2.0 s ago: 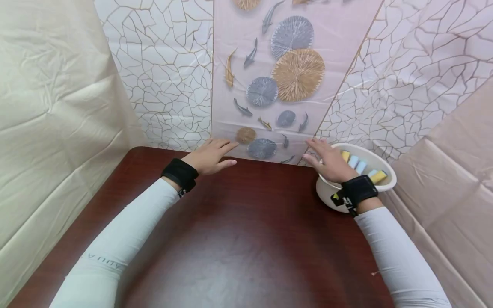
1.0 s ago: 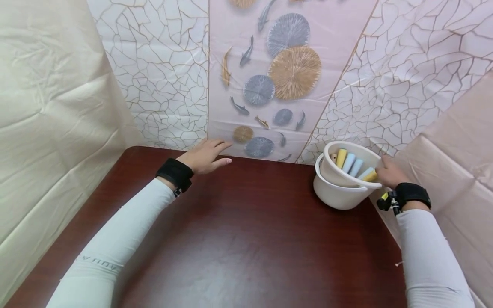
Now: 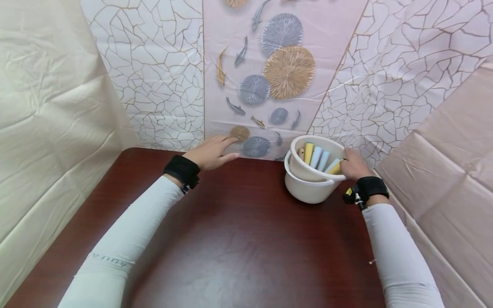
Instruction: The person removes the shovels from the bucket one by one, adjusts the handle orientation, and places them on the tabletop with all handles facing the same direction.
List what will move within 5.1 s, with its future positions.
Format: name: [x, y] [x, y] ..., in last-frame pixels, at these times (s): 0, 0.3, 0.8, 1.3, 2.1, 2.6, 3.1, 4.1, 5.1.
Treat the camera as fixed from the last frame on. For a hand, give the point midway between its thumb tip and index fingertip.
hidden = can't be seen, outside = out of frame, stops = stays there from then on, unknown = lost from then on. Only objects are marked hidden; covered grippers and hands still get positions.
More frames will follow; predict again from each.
white plastic bucket: [314, 170] [298, 168] [284, 166] stops
light blue toy shovel: [316, 156] [316, 156] [316, 156] [316, 156] hidden hidden hidden [227, 135] [109, 211]
left hand: [244, 147] [251, 146] [269, 137] [302, 130] [295, 157] [297, 151] [301, 146] [214, 139] [106, 213]
right hand: [348, 153] [331, 149] [315, 146] stops

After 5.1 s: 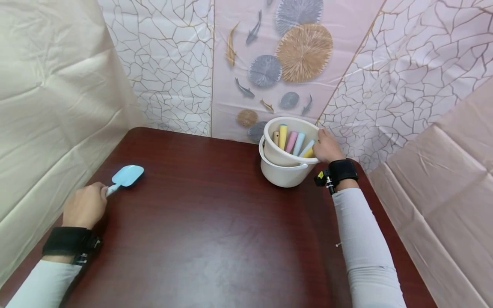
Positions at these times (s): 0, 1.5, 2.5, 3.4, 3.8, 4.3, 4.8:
light blue toy shovel: [114, 187] [121, 195] [128, 192] stops
left hand: [113, 189] [132, 198] [287, 123] [307, 139] [294, 148] [294, 143] [304, 141]

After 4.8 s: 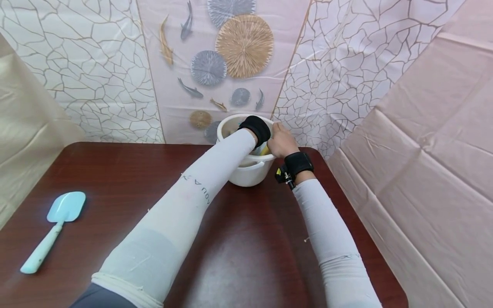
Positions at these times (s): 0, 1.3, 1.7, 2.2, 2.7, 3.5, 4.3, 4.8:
green shovel with yellow handle: hidden [235, 127] [215, 123] [161, 145] [115, 189] [91, 213] [92, 226] [90, 230]
left hand: [263, 136] [233, 116] [211, 121] [169, 144] [131, 186] [107, 212] [110, 230] [112, 232]

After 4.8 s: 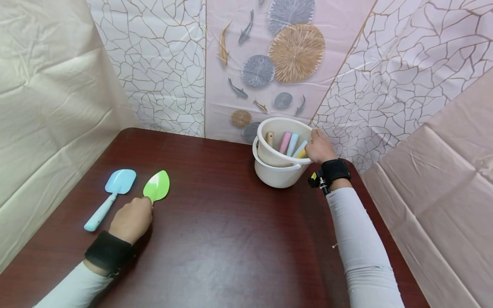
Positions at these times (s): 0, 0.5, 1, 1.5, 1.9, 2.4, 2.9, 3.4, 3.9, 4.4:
green shovel with yellow handle: [149, 201] [160, 197] [181, 189] stops
green shovel with yellow handle: [301, 153] [301, 153] [301, 153] [301, 153] [301, 153] [301, 153] [301, 151] [290, 147] [291, 135] [283, 109]
left hand: [156, 210] [184, 180] [275, 135] [310, 125] [315, 140] [315, 143] [313, 143] [304, 135] [302, 111] [282, 84]

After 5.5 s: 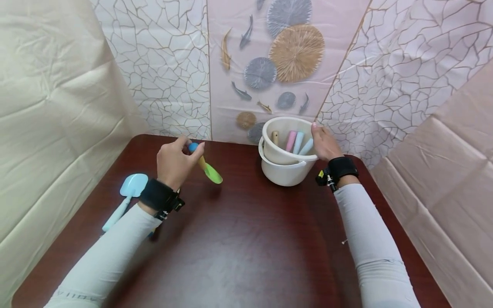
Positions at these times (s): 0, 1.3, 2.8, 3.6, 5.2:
green shovel with yellow handle: [204, 164] [198, 201] [202, 204] [211, 197] [211, 197]
left hand: [203, 148] [198, 217] [202, 217] [291, 137] unknown

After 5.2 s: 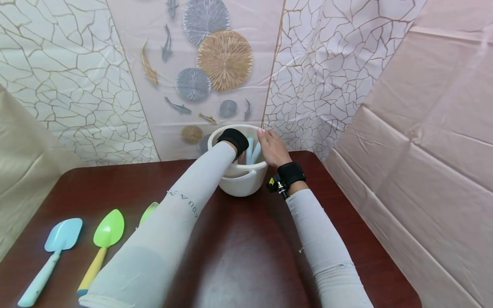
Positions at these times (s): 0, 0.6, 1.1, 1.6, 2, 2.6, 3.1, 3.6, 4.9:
pale green shovel with wooden handle: hidden hidden [232, 138] [214, 129] [191, 136] [165, 173] [172, 210] [173, 218] [188, 224]

